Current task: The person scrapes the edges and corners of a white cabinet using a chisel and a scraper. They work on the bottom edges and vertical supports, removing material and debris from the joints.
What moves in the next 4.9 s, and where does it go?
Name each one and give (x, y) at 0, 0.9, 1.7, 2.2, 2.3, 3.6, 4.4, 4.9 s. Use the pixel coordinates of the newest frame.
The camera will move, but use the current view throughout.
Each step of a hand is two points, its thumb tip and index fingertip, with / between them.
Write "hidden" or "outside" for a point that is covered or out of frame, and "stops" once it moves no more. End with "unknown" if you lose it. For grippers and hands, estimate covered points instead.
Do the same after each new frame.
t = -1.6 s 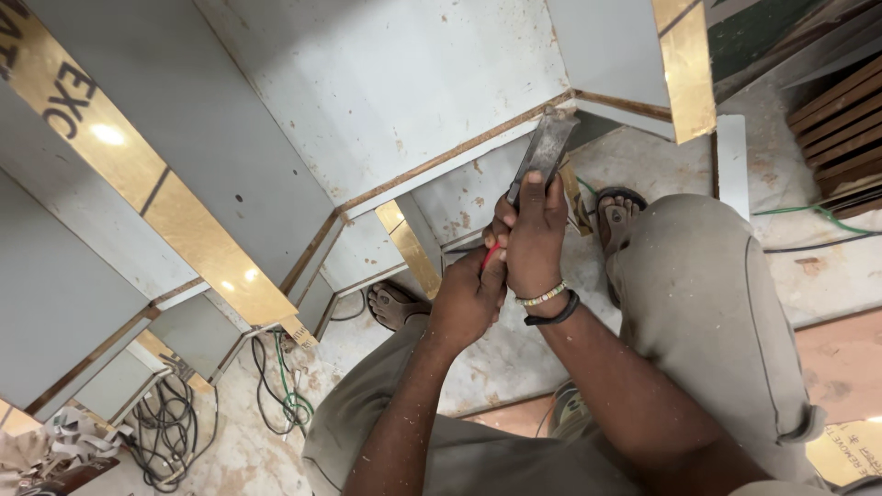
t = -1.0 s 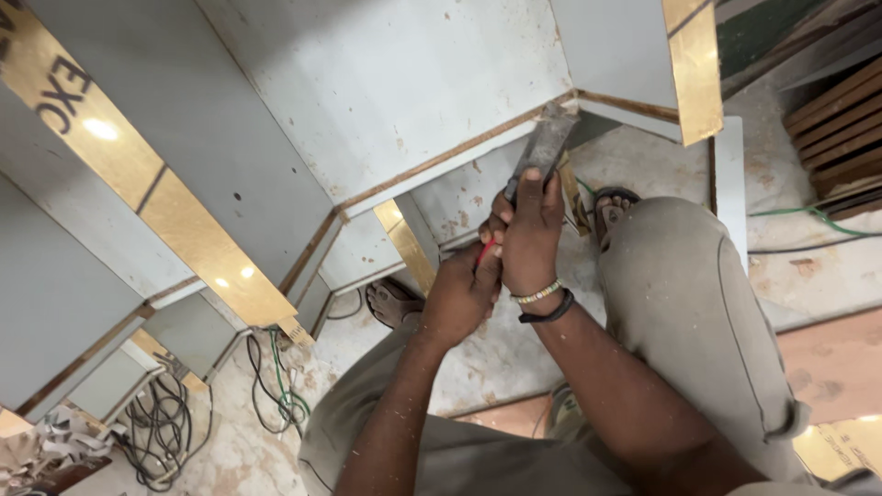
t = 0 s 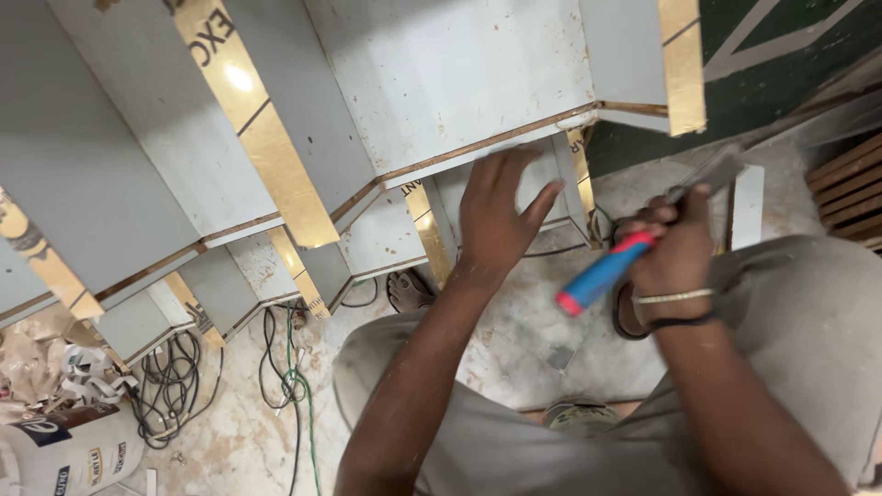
chisel with red and blue handle: (656, 227) (703, 252) (695, 250) (623, 235) (564, 242) (522, 212) (528, 209) (529, 211)
left hand: (559, 186)/(535, 152) (587, 167)/(589, 149) (609, 187)/(602, 118) (602, 288)/(602, 294) (551, 281)/(555, 298) (507, 248)/(503, 276) (514, 244)/(510, 271) (513, 244)/(513, 269)
right hand: (708, 182)/(682, 198) (715, 201)/(706, 227) (711, 186)/(696, 204) (663, 195)/(635, 202) (600, 201)/(577, 213) (554, 180)/(536, 190) (561, 178)/(547, 191) (563, 175)/(546, 189)

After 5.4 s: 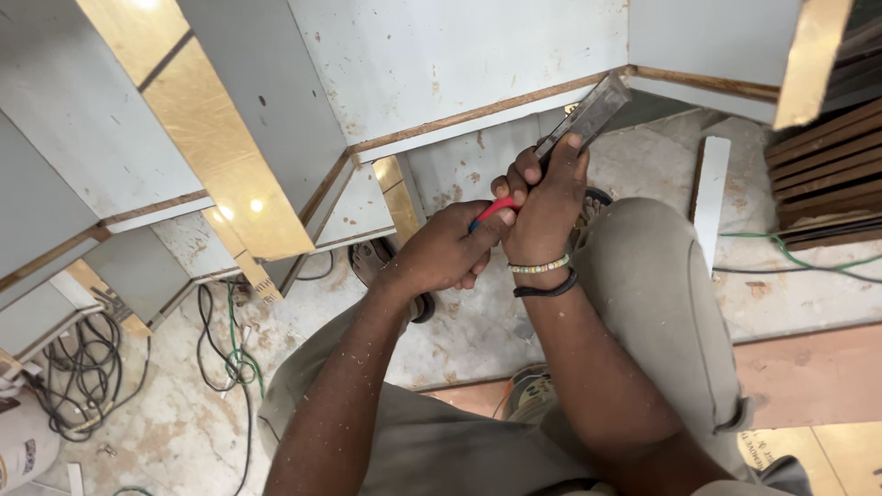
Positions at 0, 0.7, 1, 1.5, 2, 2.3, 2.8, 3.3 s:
chisel with red and blue handle: (531, 172) (760, 210) (767, 207) (767, 216) (765, 216) (748, 208) stops
left hand: (510, 216)/(499, 243) (653, 76)/(655, 38) (630, 77)/(637, 67) (591, 81)/(579, 63) (611, 78)/(615, 75) (619, 72)/(612, 87) (604, 76)/(599, 109) (593, 72)/(598, 95)
right hand: (576, 133)/(554, 150) (838, 142)/(801, 161) (839, 138)/(806, 158) (834, 144)/(807, 178) (828, 143)/(800, 175) (805, 140)/(788, 191) (794, 137)/(770, 179) (794, 137)/(779, 185)

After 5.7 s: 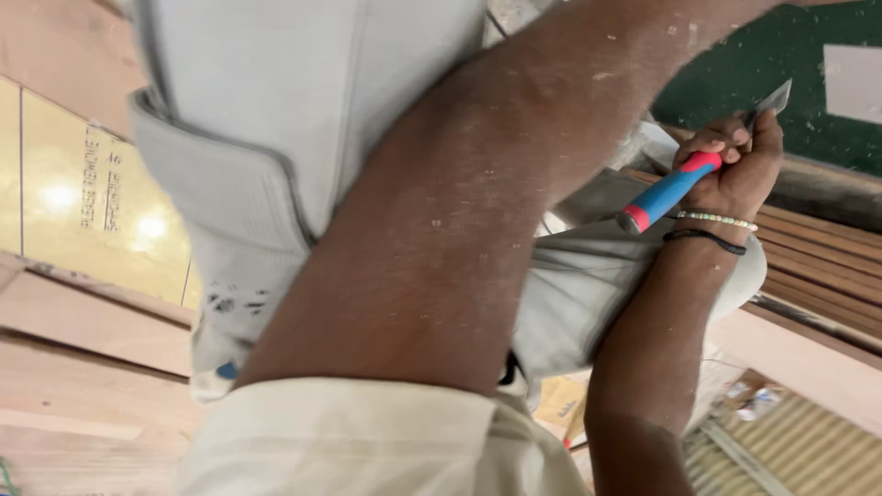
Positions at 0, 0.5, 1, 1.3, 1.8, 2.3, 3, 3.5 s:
chisel with red and blue handle: (712, 154) (738, 169) (768, 186) (766, 185) (818, 186) (799, 143) outside outside
right hand: (777, 108)/(754, 126) (695, 44)/(677, 47) (769, 139)/(755, 144) (760, 154)/(752, 156) (819, 164)/(860, 114) (799, 116)/(862, 57) outside outside

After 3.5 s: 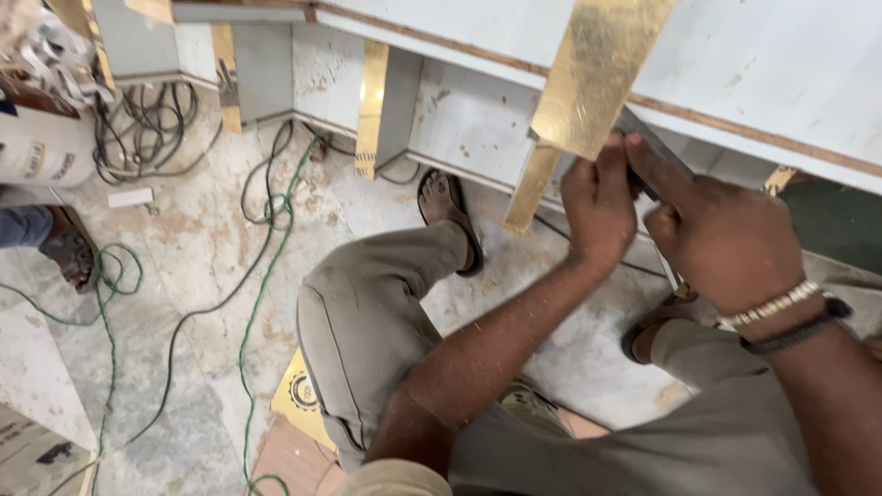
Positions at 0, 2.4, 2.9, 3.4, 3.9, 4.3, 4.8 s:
chisel with red and blue handle: (685, 193) (514, 230) (561, 221) (606, 219) (602, 225) (598, 262) (648, 262)
left hand: (617, 142)/(637, 177) (483, 159)/(487, 146) (559, 152)/(584, 184) (614, 151)/(629, 185) (609, 152)/(630, 189) (607, 192)/(631, 224) (613, 221)/(615, 197)

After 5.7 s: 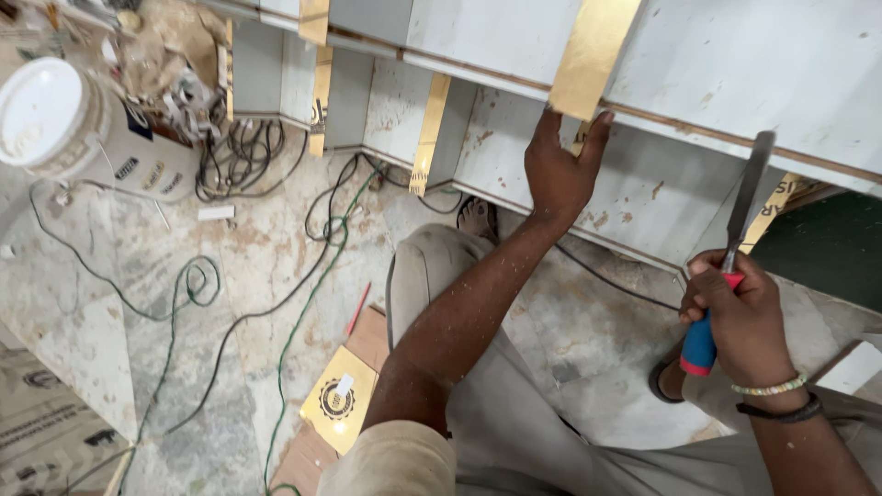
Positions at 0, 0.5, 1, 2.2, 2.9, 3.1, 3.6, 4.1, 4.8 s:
chisel with red and blue handle: (728, 262) (716, 256) (707, 252) (672, 251) (703, 233) (721, 242) (728, 239) (776, 241) (828, 256)
left hand: (610, 116)/(578, 97) (607, 135)/(551, 95) (586, 145)/(544, 76) (354, 53)/(322, 45) (618, 108)/(570, 72) (609, 98)/(571, 92) (602, 107)/(580, 89) (689, 201)/(692, 129) (750, 220)/(780, 139)
right hand: (696, 267)/(693, 270) (685, 261)/(684, 264) (674, 258)/(675, 262) (641, 254)/(642, 256) (666, 239)/(665, 242) (681, 246)/(680, 249) (692, 243)/(689, 246) (758, 238)/(731, 246) (818, 257)/(777, 264)

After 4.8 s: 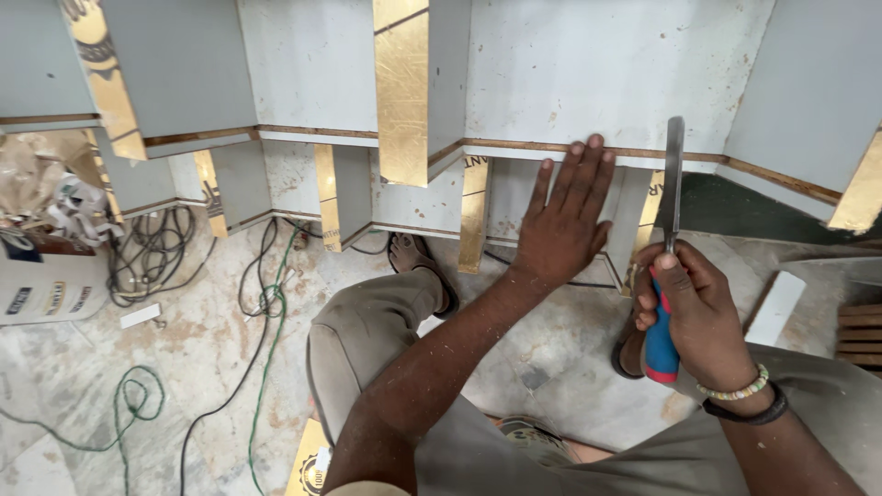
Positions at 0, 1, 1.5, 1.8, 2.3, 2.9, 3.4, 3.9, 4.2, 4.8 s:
chisel with red and blue handle: (668, 252) (556, 208) (512, 197) (511, 203) (512, 187) (501, 226) (466, 210) (370, 305) (378, 315) (372, 390)
left hand: (614, 225)/(609, 156) (541, 271)/(530, 254) (444, 172)/(382, 123) (436, 162)/(387, 112) (381, 118)/(363, 65) (423, 152)/(355, 100) (394, 233)/(367, 195) (350, 325)/(363, 308) (330, 330)/(361, 321) (304, 406)/(309, 375)
right hand: (660, 256)/(636, 266) (571, 182)/(530, 191) (510, 185)/(505, 140) (505, 188)/(503, 147) (496, 169)/(500, 127) (484, 211)/(483, 165) (456, 182)/(458, 199) (392, 311)/(365, 271) (392, 322)/(367, 288) (395, 385)/(372, 351)

